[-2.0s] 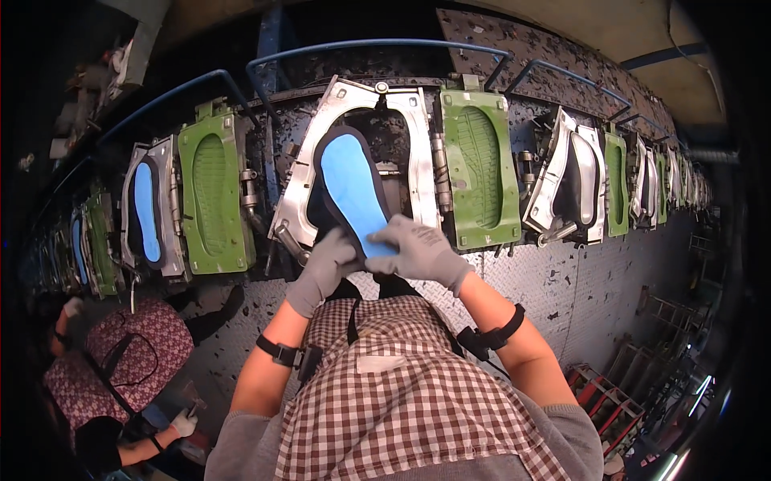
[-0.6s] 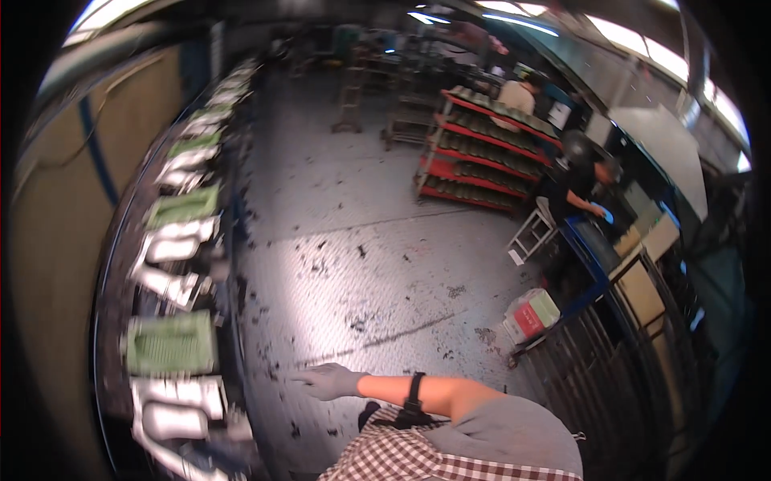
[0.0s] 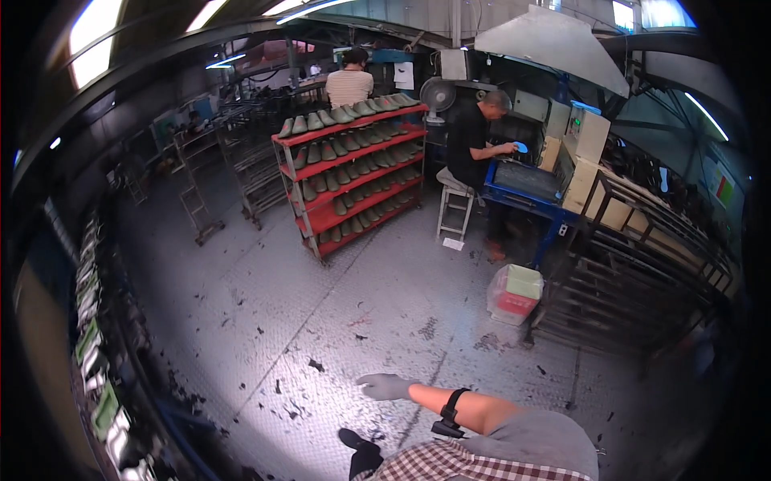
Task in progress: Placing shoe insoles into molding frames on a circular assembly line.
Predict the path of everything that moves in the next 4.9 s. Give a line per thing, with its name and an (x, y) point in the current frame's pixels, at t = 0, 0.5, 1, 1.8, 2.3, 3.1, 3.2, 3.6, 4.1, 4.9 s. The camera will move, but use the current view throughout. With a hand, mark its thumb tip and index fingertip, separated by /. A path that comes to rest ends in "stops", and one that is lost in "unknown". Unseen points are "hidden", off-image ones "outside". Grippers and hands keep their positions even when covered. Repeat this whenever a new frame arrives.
black sandal upper with blue insole: hidden hidden hidden hidden (245, 125) (191, 180) (182, 196) (178, 231) (213, 305) outside
black sandal upper with blue insole: hidden hidden hidden hidden (259, 135) (209, 210) (196, 234) (221, 292) (285, 320) outside
black sandal upper with blue insole: hidden hidden hidden hidden (268, 131) (243, 197) (226, 210) (172, 280) (147, 441) outside
black sandal upper with blue insole: hidden hidden hidden hidden (273, 121) (238, 187) (219, 201) (156, 275) (119, 429) outside
left hand: (270, 454)/(271, 447) (272, 307)/(272, 305) (237, 287)/(236, 289) (227, 162)/(226, 165) (255, 133)/(247, 139) (203, 200)/(200, 207) (192, 218)/(190, 228) (202, 263)/(202, 273) (252, 308)/(263, 315) outside
right hand: (367, 392)/(359, 385) (430, 407)/(437, 405) (312, 256)/(316, 257) (258, 154)/(263, 152) (267, 129)/(275, 124) (239, 189)/(240, 192) (224, 202)/(224, 206) (164, 260)/(166, 262) (117, 401)/(123, 404) outside

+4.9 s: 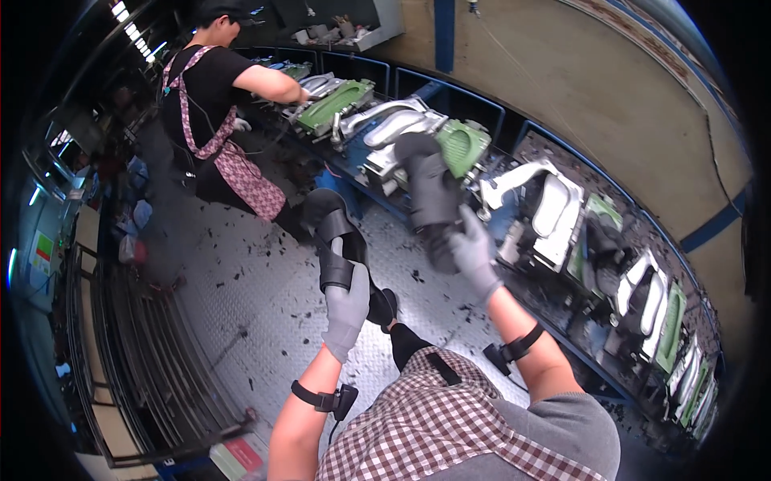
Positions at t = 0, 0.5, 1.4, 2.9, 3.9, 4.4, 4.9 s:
black sandal upper with blue insole: (337, 240) (303, 117) (316, 85) (295, 95) (311, 89) stops
black sandal upper with blue insole: (431, 198) (464, 163) (464, 163) (464, 163) (461, 180) (422, 112) (404, 105)
left hand: (356, 271)/(336, 245) (323, 155)/(319, 141) (280, 106)/(283, 105) (304, 95)/(312, 100) (325, 103)/(335, 96) (386, 143)/(389, 150) (389, 158)/(395, 164)
right hand: (445, 235)/(454, 209) (327, 168)/(334, 150) (327, 99)/(335, 97) (298, 111)/(309, 111) (446, 195)/(452, 217) (425, 119)/(434, 108) (391, 125)/(391, 114)

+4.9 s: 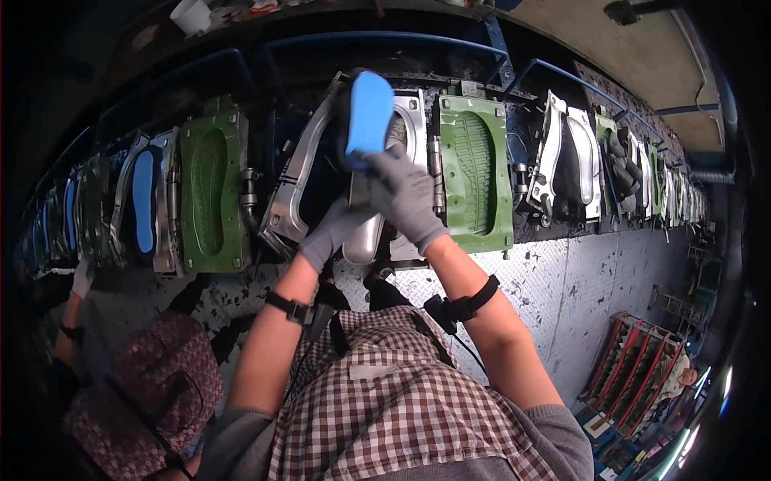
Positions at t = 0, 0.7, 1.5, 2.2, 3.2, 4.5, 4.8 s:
black sandal upper with blue insole: (369, 118) (351, 158) (368, 170) (381, 153) stops
black sandal upper with blue insole: (618, 168) (618, 168) (618, 168) (611, 172) (572, 168) (577, 152) (577, 152)
black sandal upper with blue insole: (629, 166) (629, 166) (629, 166) (629, 166) (629, 166) (616, 158) (652, 175)
left hand: (375, 202)/(372, 192) (358, 261)/(355, 237) (350, 161)/(344, 127) (526, 196)/(526, 169) (544, 184)/(551, 187) (613, 172)/(594, 149) (647, 190)/(645, 166)
right hand: (377, 174)/(363, 155) (352, 227)/(339, 217) (378, 187)/(390, 152) (604, 204)/(611, 207) (571, 221)/(565, 208) (629, 187)/(637, 178) (641, 197)/(636, 194)

